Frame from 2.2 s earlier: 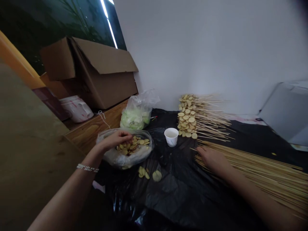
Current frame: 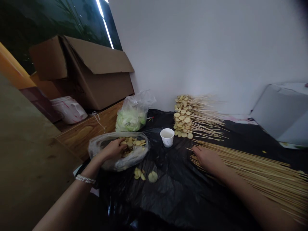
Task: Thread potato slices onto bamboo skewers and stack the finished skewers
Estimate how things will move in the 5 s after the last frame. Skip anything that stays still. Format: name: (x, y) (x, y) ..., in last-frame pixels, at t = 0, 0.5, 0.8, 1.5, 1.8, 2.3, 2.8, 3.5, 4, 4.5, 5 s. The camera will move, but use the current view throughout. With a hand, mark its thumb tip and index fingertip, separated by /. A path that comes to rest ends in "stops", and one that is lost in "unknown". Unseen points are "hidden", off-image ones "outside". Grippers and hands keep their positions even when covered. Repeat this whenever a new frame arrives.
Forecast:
bamboo skewer: (203, 153) (204, 154) (205, 153) (209, 147) (204, 156) (203, 159) (206, 158) (209, 154) (211, 149) (210, 152) (208, 152)
handful of potato slices: (123, 146) (156, 154) (183, 146) (181, 149) (183, 153) (182, 152) (183, 153) (182, 156) (179, 152) stops
round potato slice: hidden hidden hidden (181, 146) (186, 149) (184, 146) (187, 147) (185, 151) (185, 142) (184, 142) (182, 141)
left hand: (126, 144)/(126, 140) (160, 148)/(165, 148) (184, 140)/(188, 141) (179, 139)/(186, 138) (179, 138)/(191, 141) (176, 137)/(190, 139) (177, 137)/(193, 141) (186, 142)/(189, 146) (184, 141)/(184, 141) (184, 141)/(183, 139) (183, 141)/(181, 140)
right hand: (197, 154)/(194, 153) (197, 153)/(194, 153) (196, 153)/(194, 152) (199, 145)/(196, 143) (190, 150)/(188, 146) (189, 154)/(186, 146) (189, 157)/(185, 153) (194, 153)/(189, 145) (198, 146)/(195, 142) (201, 149)/(193, 143) (199, 151)/(192, 144)

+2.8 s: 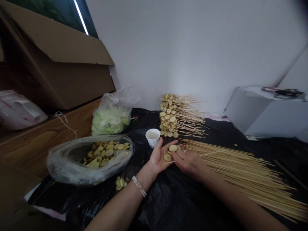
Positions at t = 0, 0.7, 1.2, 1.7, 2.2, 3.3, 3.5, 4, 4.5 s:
bamboo skewer: (192, 157) (194, 154) (195, 148) (194, 151) (193, 151) (191, 155) stops
round potato slice: (173, 148) (171, 153) (171, 144) (170, 143) (168, 142) (169, 144) (170, 144) (169, 143) (168, 143)
left hand: (163, 138)/(178, 141) (172, 143)/(175, 147) (170, 142)/(170, 142) (169, 142)/(169, 141) (169, 142)/(167, 141) (172, 144)/(169, 144) (173, 144)/(170, 145) (171, 142)/(169, 144) (171, 142)/(168, 144)
right hand: (175, 158)/(171, 155) (180, 154)/(175, 146) (183, 146)/(181, 142) (186, 149)/(179, 143) (185, 151)/(178, 144) (184, 153)/(180, 154) (183, 154)/(180, 155) (181, 150)/(180, 151) (181, 151)/(181, 154)

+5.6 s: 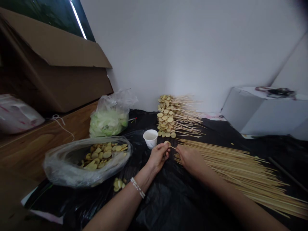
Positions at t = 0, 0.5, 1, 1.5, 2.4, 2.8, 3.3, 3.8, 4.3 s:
bamboo skewer: (187, 155) (186, 155) (186, 156) (185, 155) (184, 155) (183, 156) (182, 154) (188, 150) (181, 154)
round potato slice: (167, 144) (166, 144) (167, 145) (169, 145) (170, 146) (168, 144) (171, 147) (175, 140) (169, 146)
left hand: (170, 144)/(168, 146) (169, 144)/(167, 145) (171, 145)/(169, 147) (172, 146)/(170, 148) (173, 146)/(171, 149) (171, 144)/(170, 147) (175, 148)/(173, 151) (167, 144)/(172, 143) (168, 145)/(174, 144)
right hand: (178, 151)/(178, 154) (178, 151)/(179, 154) (179, 152)/(178, 154) (178, 151)/(177, 154) (178, 152)/(177, 155) (177, 151)/(177, 155) (176, 151)/(175, 156) (178, 147)/(176, 149) (172, 155)/(172, 155)

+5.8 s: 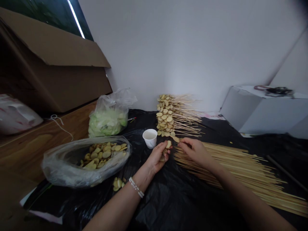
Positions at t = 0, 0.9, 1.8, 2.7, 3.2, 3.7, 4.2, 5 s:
bamboo skewer: (190, 147) (190, 150) (189, 152) (189, 151) (189, 151) (187, 151) (186, 152) (185, 154)
round potato slice: (176, 139) (177, 145) (176, 147) (176, 147) (176, 147) (174, 147) stops
round potato slice: (168, 144) (162, 140) (161, 140) (162, 141) stops
left hand: (168, 142)/(168, 144) (162, 140)/(163, 140) stops
right hand: (180, 144)/(178, 148) (183, 147)/(181, 151) (182, 148)/(182, 156) (181, 149)/(181, 154) (184, 148)/(184, 154) (181, 149)/(181, 155) (180, 150)/(180, 155) (178, 151)/(179, 158)

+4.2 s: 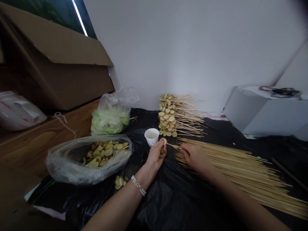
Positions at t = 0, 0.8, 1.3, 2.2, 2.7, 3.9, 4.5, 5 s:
bamboo skewer: (188, 152) (187, 154) (187, 155) (186, 154) (184, 157) (189, 153) (188, 153) (185, 156)
left hand: (164, 141)/(163, 141) (166, 140)/(165, 141) (166, 141)/(166, 142) (173, 144)/(172, 144) (172, 144)/(169, 146) (164, 136)/(165, 138) (164, 138)/(164, 140) (163, 138)/(164, 141)

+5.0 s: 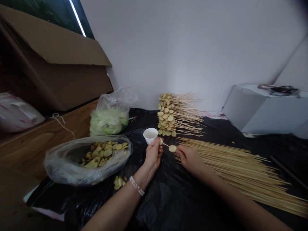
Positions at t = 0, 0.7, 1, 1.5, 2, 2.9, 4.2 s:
bamboo skewer: (184, 155) (183, 158) (182, 159) (183, 159) (186, 152) (185, 154) (187, 146)
handful of potato slices: (159, 152) hidden hidden hidden hidden hidden (165, 154)
round potato slice: (172, 148) (172, 150) (171, 151) (172, 150) (175, 146) (173, 148) (178, 139)
round potato slice: (160, 141) (161, 142) (161, 142) (162, 142) (164, 139) (162, 143) (174, 135)
left hand: (162, 138)/(163, 140) (163, 139)/(164, 142) (163, 139)/(164, 142) (163, 139)/(165, 142) (162, 137)/(168, 144) (162, 136)/(164, 149) (163, 137)/(169, 146)
right hand: (178, 151)/(178, 156) (177, 153)/(177, 158) (176, 154)/(177, 160) (175, 153)/(177, 159) (179, 149)/(182, 155) (178, 151)/(179, 158) (180, 146)/(179, 148)

